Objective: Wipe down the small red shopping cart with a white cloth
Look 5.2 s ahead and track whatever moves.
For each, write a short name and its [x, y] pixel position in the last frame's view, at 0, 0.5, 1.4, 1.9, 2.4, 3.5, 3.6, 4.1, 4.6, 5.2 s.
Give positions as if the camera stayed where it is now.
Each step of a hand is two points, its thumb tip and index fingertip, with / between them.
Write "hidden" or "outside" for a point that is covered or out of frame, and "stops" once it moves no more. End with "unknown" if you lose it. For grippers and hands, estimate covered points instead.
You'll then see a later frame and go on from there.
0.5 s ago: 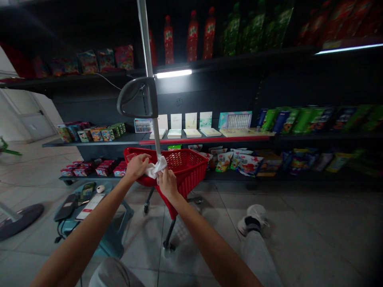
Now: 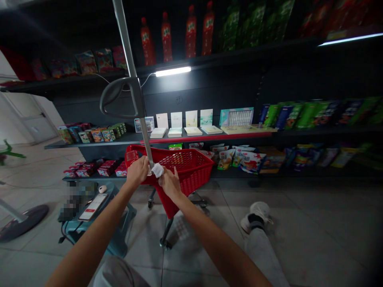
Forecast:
white cloth: [157, 170] [188, 173] [160, 176] [182, 177] [209, 173] [149, 180] [144, 195] [157, 185] [176, 203] [202, 190]
left hand: [147, 158]/[148, 164] [143, 162]/[143, 167] [144, 159]/[144, 167] [142, 158]/[142, 167] [150, 168]/[148, 170] [152, 174]/[149, 171] [153, 173]/[149, 171] stops
right hand: [162, 174]/[159, 167] [194, 175]/[188, 169] [169, 180]/[162, 171] [189, 177]/[182, 173] [215, 174]/[209, 170] [152, 193]/[151, 187] [155, 200]/[152, 195] [168, 188]/[163, 184] [182, 206]/[180, 193] [201, 190]/[203, 187]

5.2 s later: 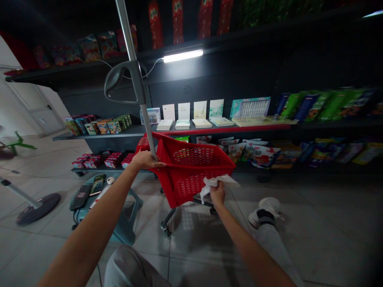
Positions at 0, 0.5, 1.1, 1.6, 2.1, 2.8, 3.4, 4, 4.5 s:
small red shopping cart: [187, 168] [185, 168] [186, 168] [186, 167] [185, 169] [183, 172] [183, 172] [179, 170] [175, 170]
white cloth: [212, 184] [174, 196] [223, 184] [169, 206] [222, 188] [214, 176] [208, 187] [202, 198] [200, 196]
left hand: [164, 164]/[159, 163] [161, 165]/[157, 164] [156, 154]/[148, 158] [155, 155]/[148, 159] [153, 156]/[149, 161] [148, 158]/[145, 161] [175, 172]/[156, 175] [171, 174]/[155, 171] [164, 174]/[150, 171]
right hand: [212, 184]/[213, 181] [173, 203]/[172, 197] [220, 183]/[224, 182] [172, 202]/[174, 199] [224, 184]/[226, 182] [220, 177]/[217, 174] unknown

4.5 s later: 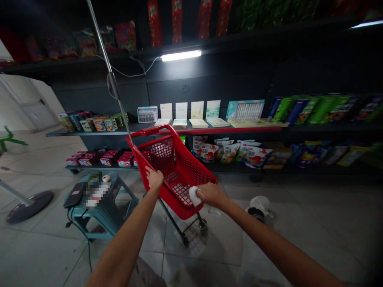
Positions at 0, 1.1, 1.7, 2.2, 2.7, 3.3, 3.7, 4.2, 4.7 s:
small red shopping cart: [171, 170] [176, 170] [179, 169] [180, 170] [180, 172] [181, 173] [182, 176] [183, 179] [185, 182]
white cloth: [194, 195] [208, 200] [188, 222] [180, 228] [217, 228] [192, 231] [207, 197] [199, 174] [200, 161]
left hand: [160, 174]/[147, 170] [165, 177]/[154, 168] [167, 178]/[156, 169] [168, 178]/[157, 169] [167, 181]/[157, 170] [164, 180]/[157, 168] [165, 178]/[161, 168] unknown
right hand: [198, 191]/[199, 194] [214, 199]/[217, 190] [193, 217]/[197, 209] [183, 222]/[186, 215] [222, 226]/[228, 223] [200, 223]/[203, 218] [214, 201]/[212, 188] [207, 176]/[203, 161] [204, 167]/[206, 151]

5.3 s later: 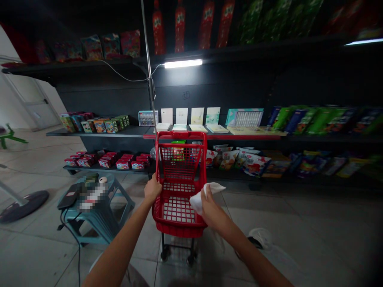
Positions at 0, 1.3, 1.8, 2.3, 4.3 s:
small red shopping cart: [181, 187] [184, 183] [183, 181] [183, 182] [193, 192]
white cloth: [202, 198] hidden hidden [207, 211] [171, 147]
left hand: [161, 180]/[157, 174] [162, 176]/[164, 167] [162, 177]/[162, 168] [160, 177]/[159, 172] [168, 176]/[166, 170]

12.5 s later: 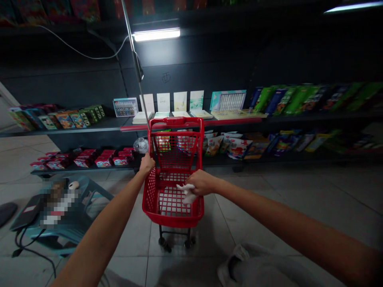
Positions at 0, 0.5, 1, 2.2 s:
small red shopping cart: [174, 175] [169, 174] [165, 172] [162, 173]
white cloth: [188, 193] [174, 189] hidden [183, 155]
left hand: [153, 159]/[152, 156] [160, 176]/[164, 176] [168, 212]/[165, 222] [130, 202]/[127, 210]
right hand: [192, 190]/[191, 190] [176, 188]/[181, 186] unknown

